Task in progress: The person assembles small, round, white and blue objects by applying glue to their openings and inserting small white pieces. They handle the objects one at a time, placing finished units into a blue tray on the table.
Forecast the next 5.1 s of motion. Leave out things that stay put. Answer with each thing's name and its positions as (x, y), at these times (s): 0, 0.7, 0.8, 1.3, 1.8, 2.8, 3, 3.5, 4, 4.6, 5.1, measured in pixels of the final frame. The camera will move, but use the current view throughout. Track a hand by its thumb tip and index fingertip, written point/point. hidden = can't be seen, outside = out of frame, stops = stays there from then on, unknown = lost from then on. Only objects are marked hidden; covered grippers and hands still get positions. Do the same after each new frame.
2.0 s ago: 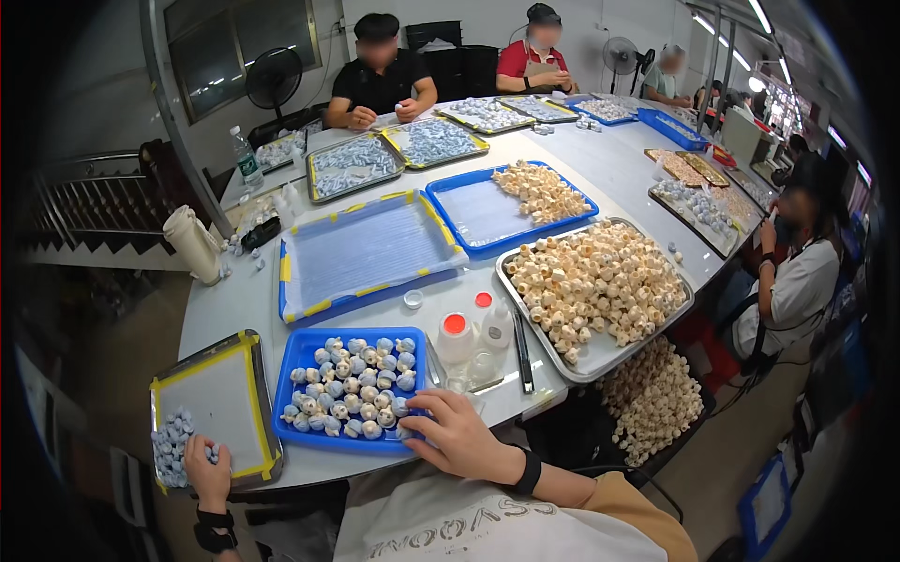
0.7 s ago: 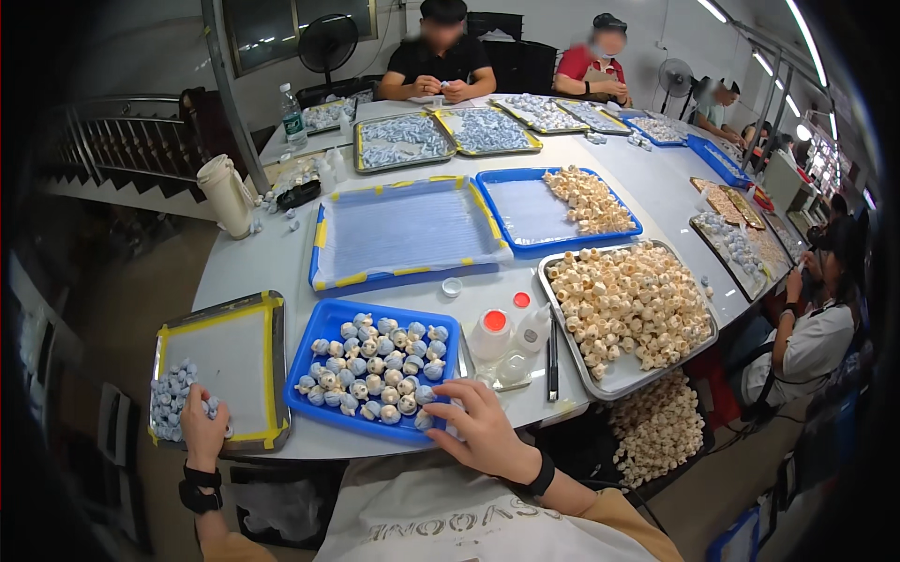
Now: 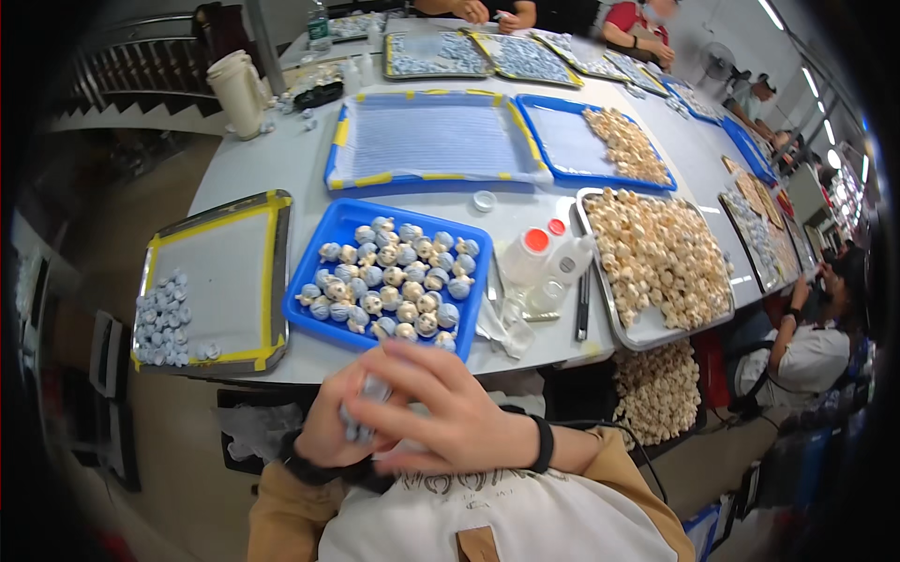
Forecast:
bunch of light blue plastic hair caps: (363, 407) (409, 367) (414, 370) (436, 379) (432, 383) (464, 397) (447, 394) (442, 394) (451, 418) stops
small white doll head: hidden hidden hidden hidden hidden hidden hidden (709, 286) (489, 385) (489, 374) (484, 376)
light blue plastic hair cap: hidden hidden hidden hidden hidden (483, 368) (462, 357) (457, 357) (464, 384) (459, 376) (458, 376)
left hand: (345, 388)/(365, 379) (424, 353)/(425, 317) (450, 371)/(432, 323) (415, 325)/(441, 341) (415, 329)/(440, 344) (462, 367)/(490, 361) (439, 354)/(478, 351) (431, 350)/(472, 352) (459, 387)/(489, 374) (446, 368)/(480, 384) (442, 363)/(475, 383)
right hand: (394, 454)/(373, 399) (407, 395)/(417, 330) (411, 407)/(420, 338) (452, 387)/(460, 351) (457, 392)/(465, 367) (514, 357)/(526, 346) (677, 304)/(691, 289) (697, 289)/(706, 282) (479, 398)/(478, 342) (492, 400)/(483, 381) (481, 402)/(484, 377)

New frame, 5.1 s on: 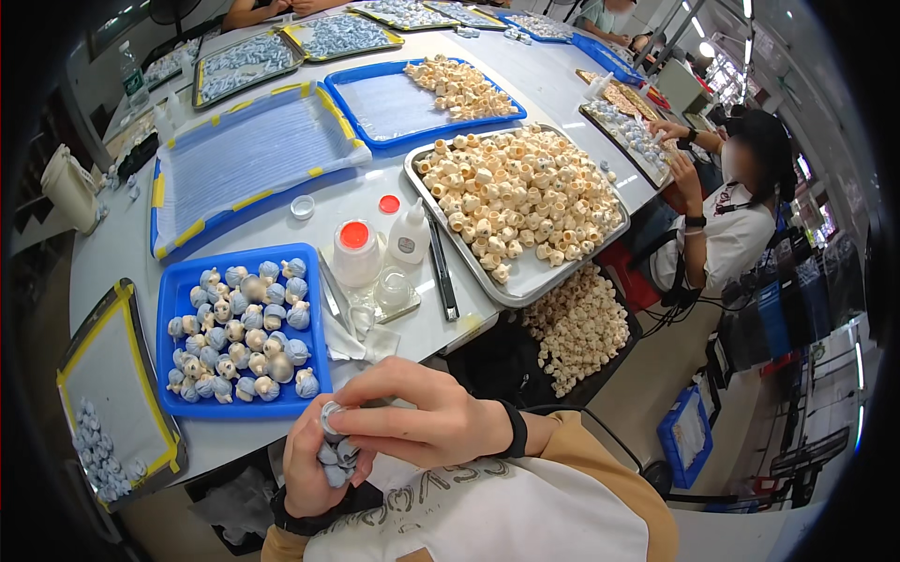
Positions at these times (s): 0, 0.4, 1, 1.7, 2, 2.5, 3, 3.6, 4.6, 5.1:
bunch of light blue plastic hair caps: (337, 459) (340, 460) (334, 456) (332, 454) (331, 455) (332, 454) (341, 454) hidden (251, 452) (280, 442)
small white doll head: (342, 417) (346, 423) (420, 280) (411, 277) (407, 274) (413, 281) (398, 307) (365, 410) (301, 386) (301, 386)
light blue plastic hair cap: (330, 416) (335, 422) (335, 412) (333, 413) (335, 412) (340, 409) (349, 408) (357, 413) (299, 387) (299, 387)
left hand: (306, 412)/(353, 414) (311, 417)/(355, 412) (307, 417)/(350, 402) (305, 418)/(348, 403) (307, 419)/(352, 403) (314, 414)/(351, 401) (318, 413)/(362, 402) (328, 416)/(367, 401) (221, 433)/(233, 405) (255, 427)/(266, 392)
right hand: (356, 442)/(337, 422) (355, 435)/(334, 414) (428, 290)/(420, 269) (415, 284)/(409, 270) (411, 280)/(405, 268) (419, 287)/(420, 273) (399, 329)/(398, 296) (375, 440)/(344, 397) (328, 395)/(302, 363) (517, 267)/(518, 246)

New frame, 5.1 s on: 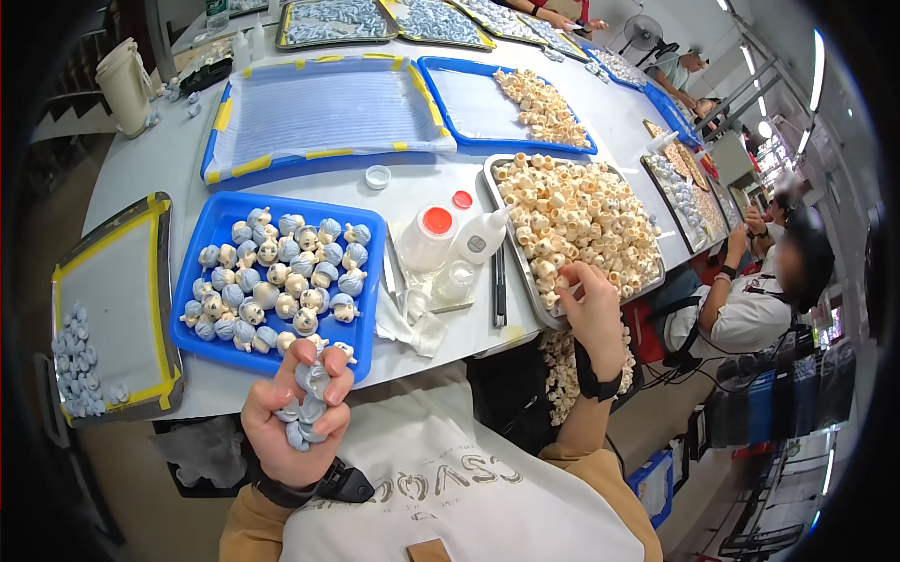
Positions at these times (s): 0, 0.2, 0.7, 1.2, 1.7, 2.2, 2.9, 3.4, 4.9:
bunch of light blue plastic hair caps: (304, 409) (304, 410) (337, 419) (356, 437) (356, 447) (348, 408) (343, 424) (346, 426) (283, 414)
small white doll head: (564, 284) (577, 274) (406, 412) (372, 400) (396, 406) (484, 302) (475, 275) (391, 412) (341, 320)
light blue plastic hair cap: hidden hidden (355, 393) (363, 396) (380, 405) (377, 395) (371, 402) (373, 398) (334, 323)
left hand: (279, 387)/(303, 353) (283, 361)/(314, 361) (328, 388)/(349, 368) (337, 375)/(375, 379) (363, 403)/(393, 392) (364, 400)/(390, 382) (337, 408)/(384, 395) (344, 401)/(384, 392) (254, 367)/(276, 358)
right hand: (560, 292)/(566, 272) (576, 283)/(586, 265) (415, 428)/(399, 391) (400, 423)/(372, 406) (414, 421)/(378, 417) (490, 310)/(494, 290) (484, 285)/(478, 266) (408, 422)/(389, 393) (342, 371)/(333, 325)

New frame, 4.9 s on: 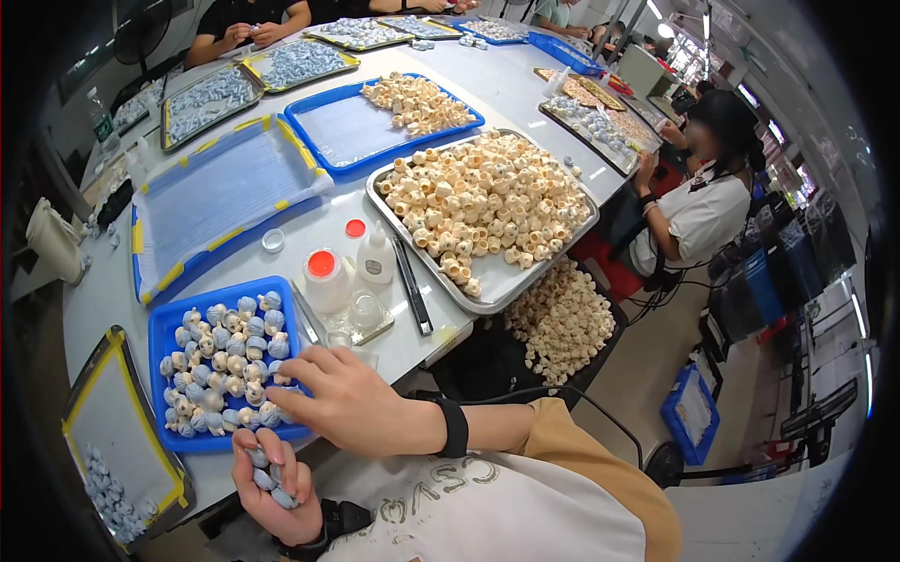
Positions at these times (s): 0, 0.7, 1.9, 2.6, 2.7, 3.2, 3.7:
bunch of light blue plastic hair caps: (269, 478) (272, 474) (271, 462) (279, 463) (278, 463) (308, 466) (312, 482)
small white doll head: (281, 382) (273, 412) (291, 394) (291, 394) (291, 394) hidden hidden
light blue plastic hair cap: (278, 386) (280, 416) hidden hidden hidden hidden hidden
left hand: (231, 446)/(244, 433) (242, 449)/(251, 422) (248, 433)/(253, 417) (255, 435)/(267, 415) (251, 437)/(268, 418) (299, 445)/(302, 407) (305, 459)/(303, 410)
right hand: (304, 424)/(276, 389) (308, 416)/(293, 401) (342, 417)/(333, 380) (600, 279)/(631, 255) (605, 277)/(634, 254) (548, 307)/(560, 275) (330, 469)/(322, 449)

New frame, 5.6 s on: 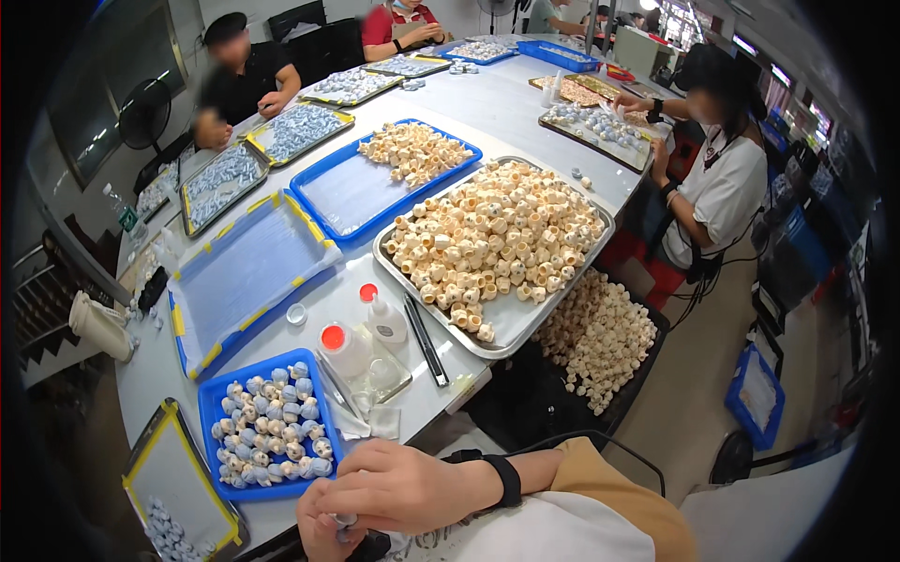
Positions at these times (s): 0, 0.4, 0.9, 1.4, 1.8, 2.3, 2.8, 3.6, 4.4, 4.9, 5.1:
bunch of light blue plastic hair caps: (345, 527) (330, 517) (332, 512) (357, 504) (358, 504) (356, 498) (339, 495) (337, 493) (307, 510) (306, 507) (300, 507)
small white doll head: hidden hidden (489, 322) (379, 490) (365, 479) (385, 463) (388, 354) (375, 464) (358, 479) (328, 463) (328, 464)
light blue plastic hair cap: hidden (323, 495) (327, 491) (375, 503) (372, 499) (378, 490) (362, 482) (361, 473) (354, 486) hidden hidden
left hand: (323, 505)/(345, 495) (306, 507)/(327, 474) (316, 503)/(331, 470) (363, 503)/(373, 484) (365, 499)/(380, 481) (366, 497)/(375, 461) (354, 496)/(356, 464) (351, 486)/(351, 459) (308, 497)/(312, 474) (281, 503)/(285, 473) (275, 499)/(279, 465)
right hand: (360, 522)/(331, 499) (470, 348)/(470, 314) (491, 327)/(493, 309) (393, 494)/(375, 479) (376, 486)/(368, 472) (407, 456)/(379, 442) (396, 362)/(384, 346) (382, 466)/(359, 443) (364, 494)/(340, 466) (345, 475)/(309, 447) (346, 473)/(310, 453)

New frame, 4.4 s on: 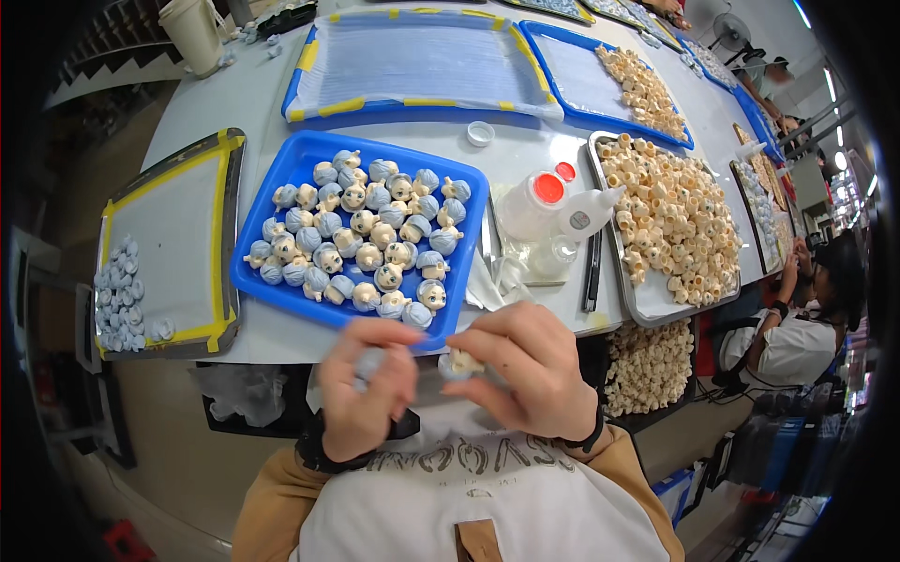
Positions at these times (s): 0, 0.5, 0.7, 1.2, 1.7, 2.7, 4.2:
bunch of light blue plastic hair caps: (370, 367) (368, 362) (359, 357) (397, 369) (438, 395) (437, 410) (380, 373)
small white doll head: (464, 361) (424, 316) (424, 317) (423, 320) (423, 323) (416, 306) (428, 307)
light blue plastic hair cap: (453, 367) hidden hidden hidden (419, 323) (412, 306) (423, 306)
left hand: (391, 354)/(404, 323) (335, 340)/(368, 303) (330, 331)/(364, 286) (385, 352)/(427, 323) (443, 404)/(484, 387) (445, 426)/(489, 409) (396, 370)/(413, 349)
right hand: (456, 381)/(464, 335) (428, 340)/(422, 286) (434, 339)/(420, 293) (438, 333)/(424, 294) (432, 341)/(438, 320) (420, 324)/(425, 302) (435, 357)/(429, 287)

